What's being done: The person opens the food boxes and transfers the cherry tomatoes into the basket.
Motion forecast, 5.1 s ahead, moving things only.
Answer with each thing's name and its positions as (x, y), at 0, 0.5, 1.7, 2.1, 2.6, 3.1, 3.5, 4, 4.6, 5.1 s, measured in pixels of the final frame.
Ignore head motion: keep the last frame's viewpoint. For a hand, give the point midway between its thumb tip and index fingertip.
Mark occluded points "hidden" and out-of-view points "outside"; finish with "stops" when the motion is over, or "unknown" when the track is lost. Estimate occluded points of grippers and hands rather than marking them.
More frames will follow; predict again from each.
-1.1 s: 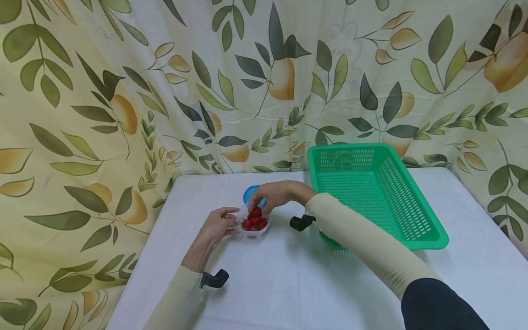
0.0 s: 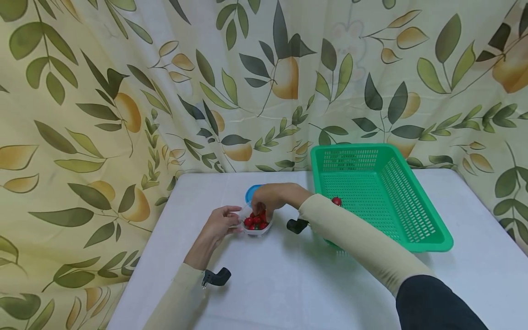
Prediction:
red cherry tomato: (263, 215) (262, 217) (267, 208) (274, 205) (288, 199) (300, 195) (310, 191) (327, 187) (341, 185) (348, 182)
right hand: (270, 218) (271, 221) (273, 210) (282, 206) (295, 201) (307, 196) (317, 193) (334, 188) (349, 186) (357, 182)

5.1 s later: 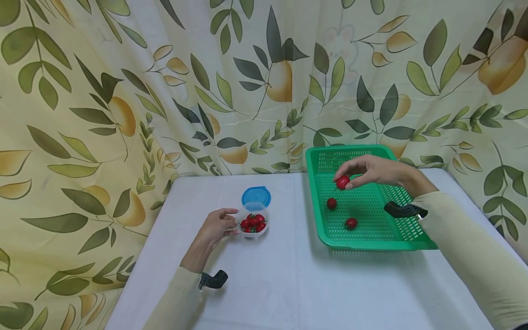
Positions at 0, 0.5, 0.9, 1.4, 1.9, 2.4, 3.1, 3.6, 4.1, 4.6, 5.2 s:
red cherry tomato: (342, 182) (344, 179) (348, 213) stops
right hand: (351, 182) (353, 179) (351, 178) (332, 183) (302, 193) (279, 205) (261, 217) (255, 222) (253, 226) (252, 226) (255, 221)

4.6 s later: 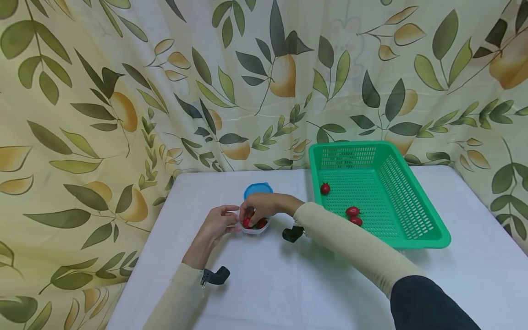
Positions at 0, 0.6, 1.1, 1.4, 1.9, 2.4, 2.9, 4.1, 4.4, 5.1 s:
red cherry tomato: (247, 222) (249, 217) (252, 212) (255, 209) (268, 204) (280, 199) (297, 191) (329, 183) (335, 183) (344, 181)
right hand: (255, 224) (257, 218) (260, 213) (264, 211) (274, 207) (288, 201) (304, 192) (338, 184) (344, 184) (353, 181)

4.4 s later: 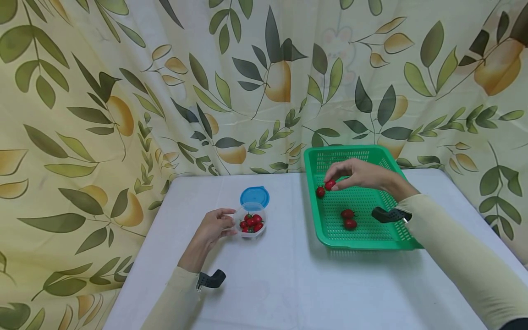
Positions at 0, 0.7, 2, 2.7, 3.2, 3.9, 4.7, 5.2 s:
red cherry tomato: (330, 185) (338, 183) (352, 205) stops
right hand: (339, 186) (347, 184) (305, 190) (278, 202) (264, 209) (256, 221) stops

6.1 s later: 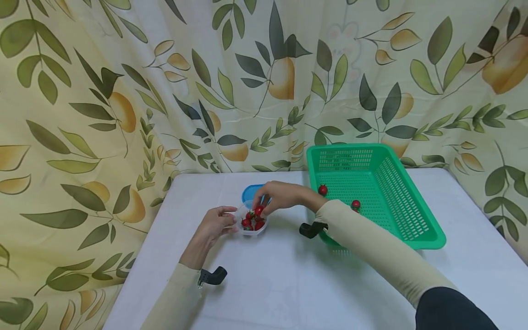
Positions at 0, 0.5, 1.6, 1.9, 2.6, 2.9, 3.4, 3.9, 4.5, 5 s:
red cherry tomato: (259, 211) (267, 205) (293, 197) (303, 193) (328, 185) (335, 184) (339, 208) stops
right hand: (267, 213) (275, 208) (301, 198) (311, 196) (337, 187) (344, 186) (350, 182) (331, 185) (305, 191) (285, 197)

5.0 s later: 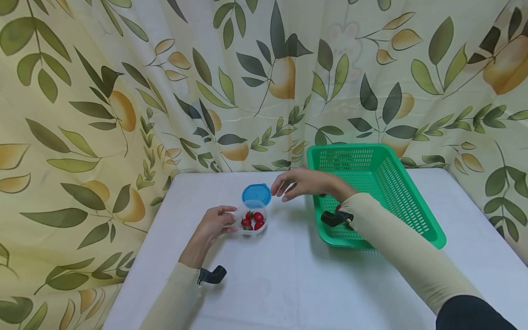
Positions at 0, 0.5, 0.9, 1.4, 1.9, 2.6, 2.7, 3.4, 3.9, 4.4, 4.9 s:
red cherry tomato: (248, 226) (248, 226) (248, 226) (248, 226) (248, 226) (248, 226) (249, 226) (251, 222) (256, 215) (263, 209) (278, 202)
right hand: (285, 197) (271, 204) (262, 215) (258, 226) (257, 229) (257, 227) (257, 226) (259, 221) (264, 214) (272, 208) (286, 202)

